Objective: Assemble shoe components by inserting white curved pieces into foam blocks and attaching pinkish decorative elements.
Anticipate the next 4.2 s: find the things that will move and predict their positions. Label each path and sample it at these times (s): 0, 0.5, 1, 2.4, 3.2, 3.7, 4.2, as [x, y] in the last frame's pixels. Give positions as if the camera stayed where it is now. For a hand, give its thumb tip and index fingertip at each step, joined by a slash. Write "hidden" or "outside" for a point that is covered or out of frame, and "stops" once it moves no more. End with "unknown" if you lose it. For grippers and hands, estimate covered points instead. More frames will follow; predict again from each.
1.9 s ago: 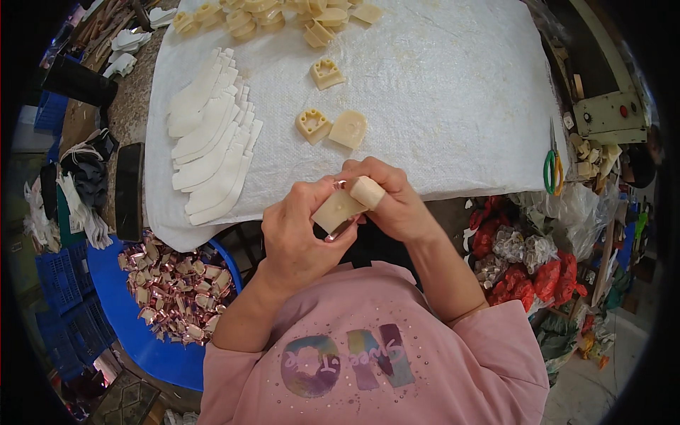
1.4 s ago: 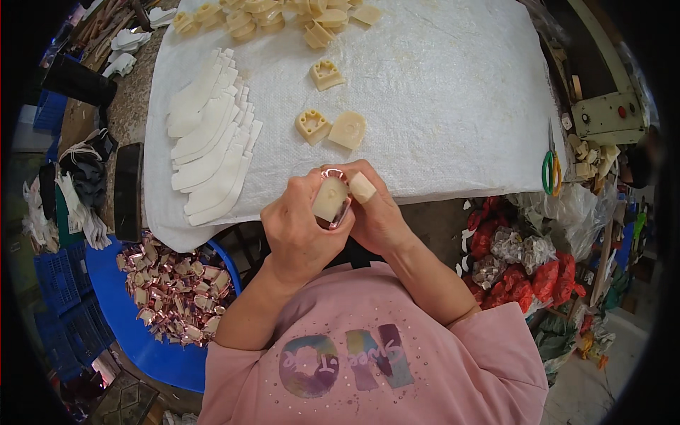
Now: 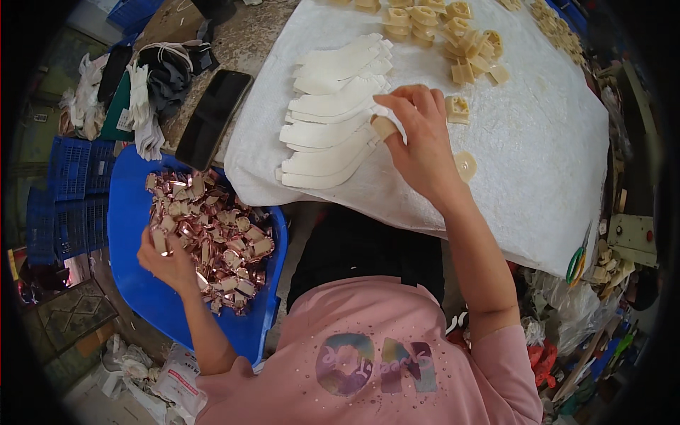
beige heel block: [465, 166] [465, 166] [465, 166] [477, 187] [445, 225] [436, 210] [428, 205]
curved white strip with pink metallic face: [335, 101] [335, 101] [330, 106] [399, 180] [406, 195] [405, 197] [407, 203]
left hand: [169, 231]/[147, 224] [338, 176]/[345, 147] [353, 165]/[360, 135] [390, 176]/[406, 166] [406, 204]/[430, 195] [404, 204]/[426, 194] [406, 205]/[413, 195]
right hand: [394, 130]/[378, 102] [375, 97]/[355, 86] [372, 102]/[362, 96] [479, 199]/[480, 174] [439, 225]/[465, 219] [432, 219]/[446, 204] [429, 228]/[431, 224]

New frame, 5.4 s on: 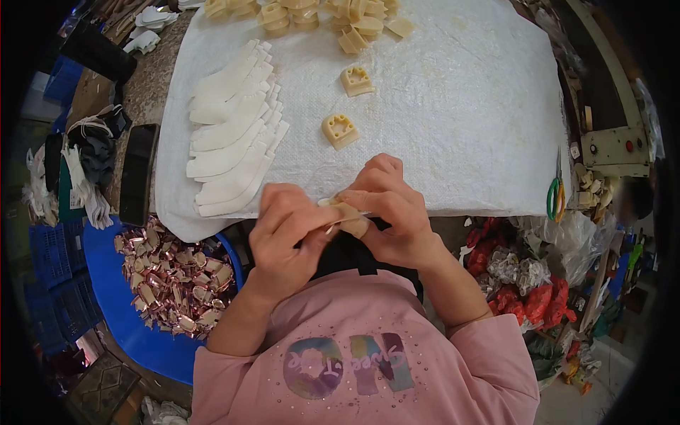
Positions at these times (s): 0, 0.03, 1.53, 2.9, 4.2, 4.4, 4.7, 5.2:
beige heel block: [338, 211] [336, 211] [352, 232] [357, 224] [354, 236] [344, 224] [338, 216] [323, 204]
curved white strip with pink metallic face: [338, 220] [334, 220] [359, 229] [345, 214] [354, 247] [342, 216] [336, 207] [310, 195]
left hand: [337, 220]/[329, 219] [332, 219]/[328, 217] [340, 234]/[329, 243] [349, 213]/[339, 206] [335, 230]/[341, 173] [325, 216]/[334, 176] [320, 205]/[331, 172] [258, 201]/[315, 149]
right hand: [346, 222]/[342, 210] [346, 219]/[344, 205] [357, 240]/[340, 196] [354, 209]/[360, 200] [337, 214]/[330, 220] [336, 219]/[317, 210] [344, 218]/[320, 189] [358, 194]/[326, 172]

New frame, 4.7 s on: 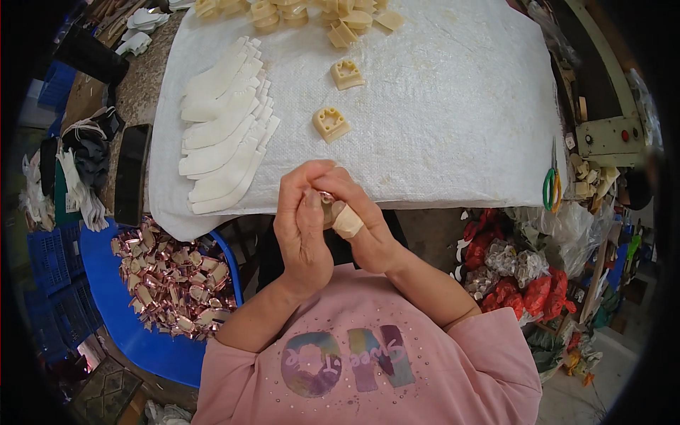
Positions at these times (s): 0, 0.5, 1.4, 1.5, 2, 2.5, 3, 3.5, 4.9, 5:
beige heel block: [328, 208] [314, 196] [326, 202] [329, 204] [323, 200] [326, 192] [335, 205] [338, 205] [136, 261] [124, 286]
curved white strip with pink metallic face: [326, 199] [300, 188] [313, 189] [313, 195] [314, 185] [322, 191] [327, 190] [338, 186] [142, 257] [130, 285]
left hand: [310, 198]/[320, 164] [248, 195]/[304, 143] [314, 203]/[313, 153] [321, 210]/[313, 153] [306, 200]/[306, 146] [353, 222]/[320, 158] [332, 213]/[330, 172] [356, 209]/[332, 184] [145, 257]/[124, 254] [131, 277]/[113, 278]
right hand: [335, 210]/[310, 182] [348, 185]/[316, 165] [343, 187]/[315, 178] [337, 179]/[315, 178] [334, 185]/[308, 173] [327, 198]/[327, 176] [339, 176]/[339, 186] [349, 187]/[331, 187] [295, 167]/[279, 144] [287, 166]/[271, 144]

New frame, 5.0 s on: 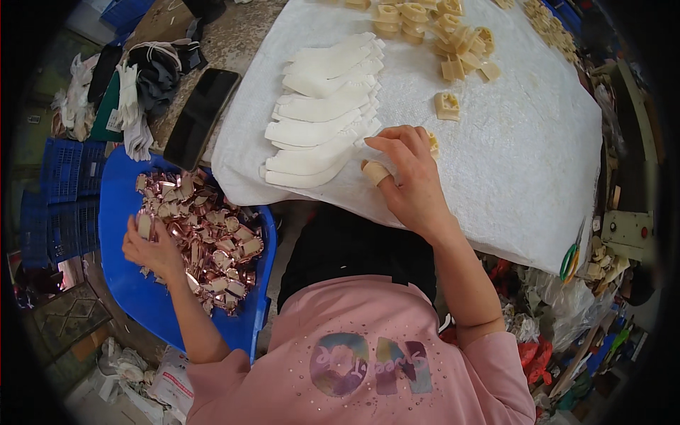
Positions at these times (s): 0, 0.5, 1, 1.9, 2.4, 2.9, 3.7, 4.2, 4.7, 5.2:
beige heel block: [432, 143] [432, 143] [432, 143] [432, 143] [432, 143] [432, 143] [446, 209] [434, 215] [426, 204] [417, 201]
curved white strip with pink metallic face: [323, 107] [323, 107] [309, 106] [322, 111] [384, 123] [363, 158] [391, 184] [392, 189] [391, 189] [394, 201]
left hand: [156, 219]/[135, 212] [328, 170]/[335, 145] [341, 167]/[348, 147] [295, 102]/[299, 90] [293, 99]/[297, 86] [365, 159]/[389, 154] [395, 187]/[415, 179] [396, 195]/[420, 184] [392, 193]/[404, 175] [397, 201]/[404, 191]
right hand: [378, 169]/[372, 144] [381, 106]/[377, 89] [362, 125]/[359, 108] [369, 141]/[351, 103] [457, 141]/[464, 135] [433, 180]/[437, 162] [434, 212]/[463, 196] [426, 217]/[451, 206] [427, 213]/[439, 199] [425, 221]/[427, 220]

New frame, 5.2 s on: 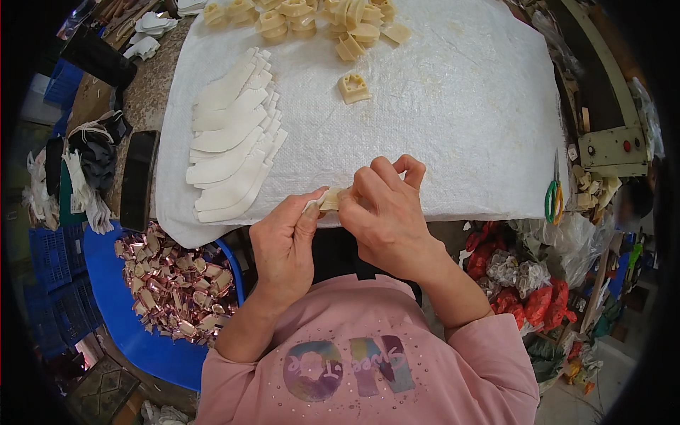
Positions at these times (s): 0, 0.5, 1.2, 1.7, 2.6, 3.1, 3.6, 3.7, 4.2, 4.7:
beige heel block: [331, 200] [341, 207] [334, 229] [307, 197] [343, 213] [348, 233] [335, 210] [337, 211] [350, 213] [348, 205]
curved white strip with pink metallic face: [317, 204] [326, 202] [326, 224] [293, 197] [336, 204] [355, 228] [329, 201] [323, 208] [335, 208] [333, 208]
left hand: [313, 205]/[322, 192] [318, 206]/[323, 194] [338, 221]/[325, 222] [304, 214]/[307, 210] [332, 228]/[336, 223] [339, 237]/[330, 246] [330, 216]/[320, 205] [332, 214]/[323, 200] [341, 210]/[335, 202] [340, 232]/[340, 215]
right hand: [354, 215]/[351, 215] [357, 213]/[342, 203] [354, 233]/[340, 229] [342, 218]/[340, 202] [360, 218]/[343, 204] [351, 232]/[338, 200] [353, 194]/[345, 164] [354, 208]/[344, 184] [352, 203]/[351, 196] [349, 216]/[344, 178]

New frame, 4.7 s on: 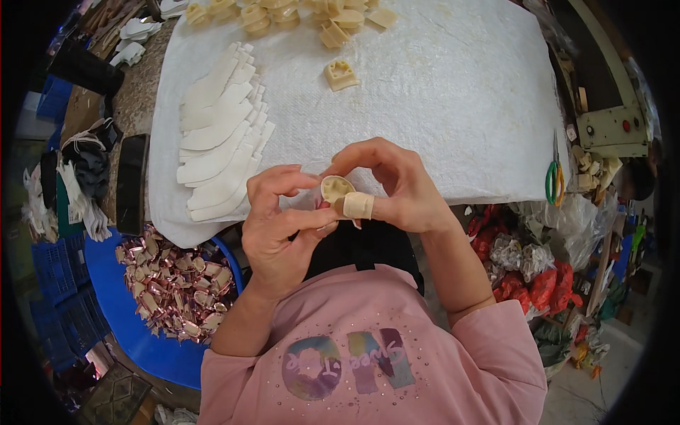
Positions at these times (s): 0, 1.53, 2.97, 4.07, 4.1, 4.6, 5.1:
beige heel block: [338, 193] [318, 208] [337, 210] [317, 193] [314, 193] [307, 194] [151, 259]
curved white strip with pink metallic face: [324, 198] [310, 204] [331, 197] [320, 172] [320, 172] [308, 188] [151, 248]
left hand: [333, 222]/[331, 205] [314, 204]/[311, 162] [348, 222]/[338, 188] [332, 192]/[303, 185] [331, 193]/[300, 184] [310, 211]/[300, 200] [157, 258]/[148, 252]
right hand: [341, 205]/[334, 167] [330, 214]/[307, 185] [346, 191]/[351, 189] [335, 178]/[322, 168] [335, 178]/[321, 166] [306, 200]/[312, 183] [274, 139]/[264, 121]

